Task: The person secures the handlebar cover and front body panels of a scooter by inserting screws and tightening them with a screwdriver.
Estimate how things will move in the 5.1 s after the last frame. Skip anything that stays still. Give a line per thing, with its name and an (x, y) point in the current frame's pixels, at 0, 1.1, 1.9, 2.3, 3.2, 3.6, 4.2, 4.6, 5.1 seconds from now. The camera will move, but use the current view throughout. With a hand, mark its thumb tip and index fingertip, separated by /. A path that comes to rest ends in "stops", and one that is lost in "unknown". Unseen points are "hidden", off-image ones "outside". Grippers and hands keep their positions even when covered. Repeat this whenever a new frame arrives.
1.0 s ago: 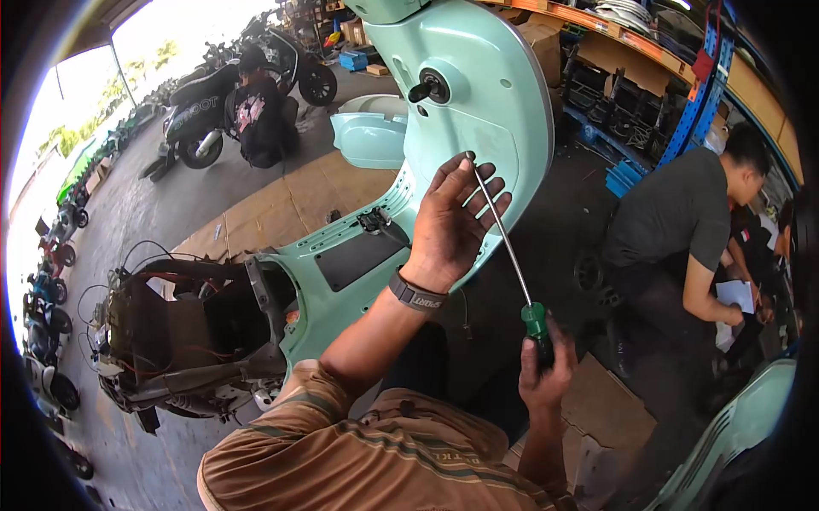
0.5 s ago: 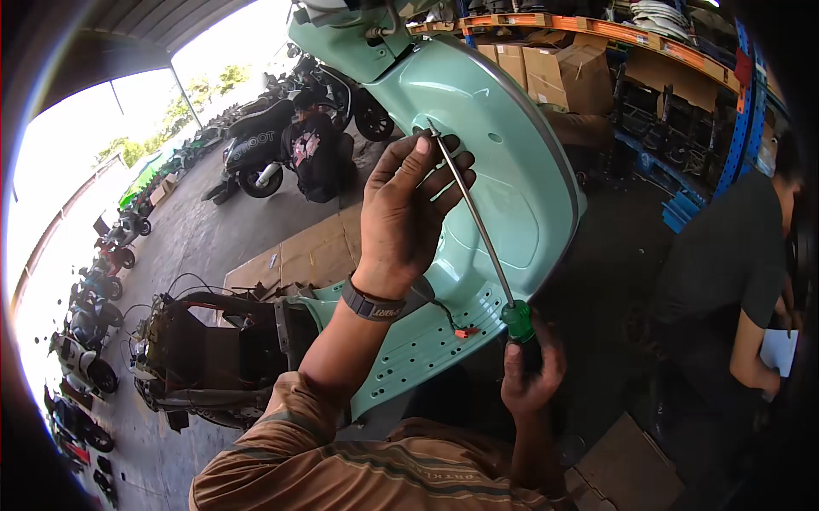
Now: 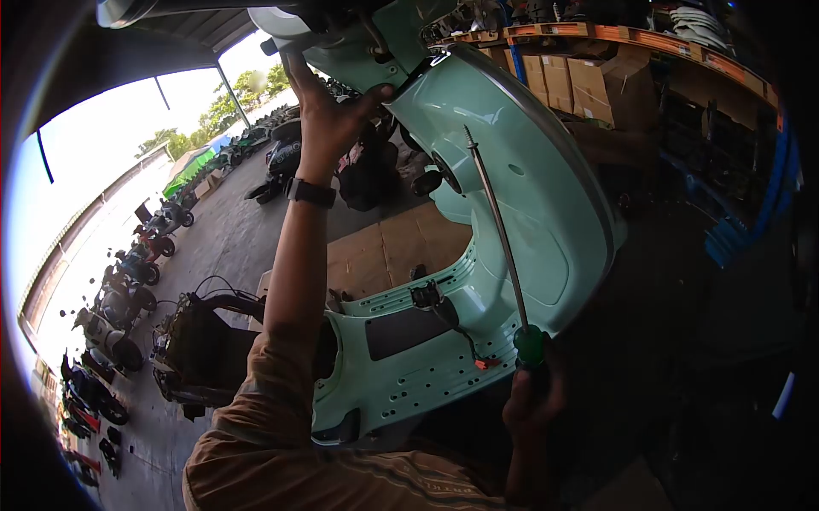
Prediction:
green-handled screwdriver: (526, 327) (526, 274) (516, 255) (494, 201) (509, 131) (471, 136) (467, 119) (462, 137) (485, 138)
small screw: (467, 132) (430, 103) (420, 94) (394, 83) (365, 86) (350, 90) (330, 95) (323, 97) (358, 84)
left hand: (384, 92)/(291, 44) (381, 54)/(306, 24) (384, 52)/(311, 14) (379, 48)/(311, 20) (374, 50)/(273, 0) (323, 74)/(284, 49) (398, 77)/(419, 75) (395, 73)/(424, 68) (392, 75)/(419, 67)
right hand: (516, 369)/(541, 340) (524, 322)/(550, 281) (515, 303)/(538, 262) (502, 254)/(525, 208) (503, 181)/(604, 149) (468, 140)/(550, 172) (486, 223)/(537, 105) (429, 215)/(542, 163) (529, 175)/(601, 214)

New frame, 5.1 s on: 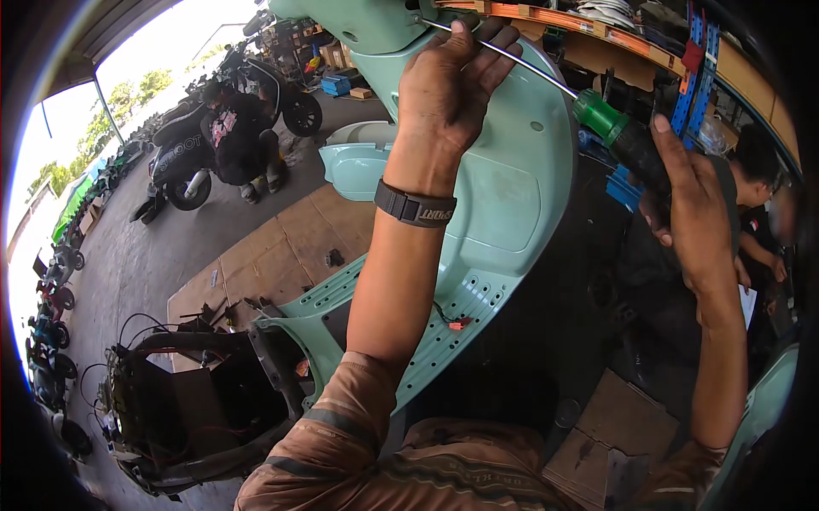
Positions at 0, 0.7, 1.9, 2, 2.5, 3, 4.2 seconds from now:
green-handled screwdriver: (580, 100) (560, 95) (536, 77) (536, 76) (594, 98) (643, 175) (590, 358)
small screw: (421, 20) (495, 25) hidden hidden hidden hidden hidden
left hand: (462, 22)/(476, 22) (453, 24)/(458, 19) (421, 27)/(433, 21) (420, 27)/(432, 21) (391, 45)/(391, 33) (411, 23)/outside (525, 10)/outside
right hand: (650, 134)/(651, 160) (648, 151)/(639, 193) (630, 147)/(646, 141) (626, 145)/(648, 133) (607, 135)/(628, 129) (654, 223)/(670, 196) (593, 365)/(590, 362)

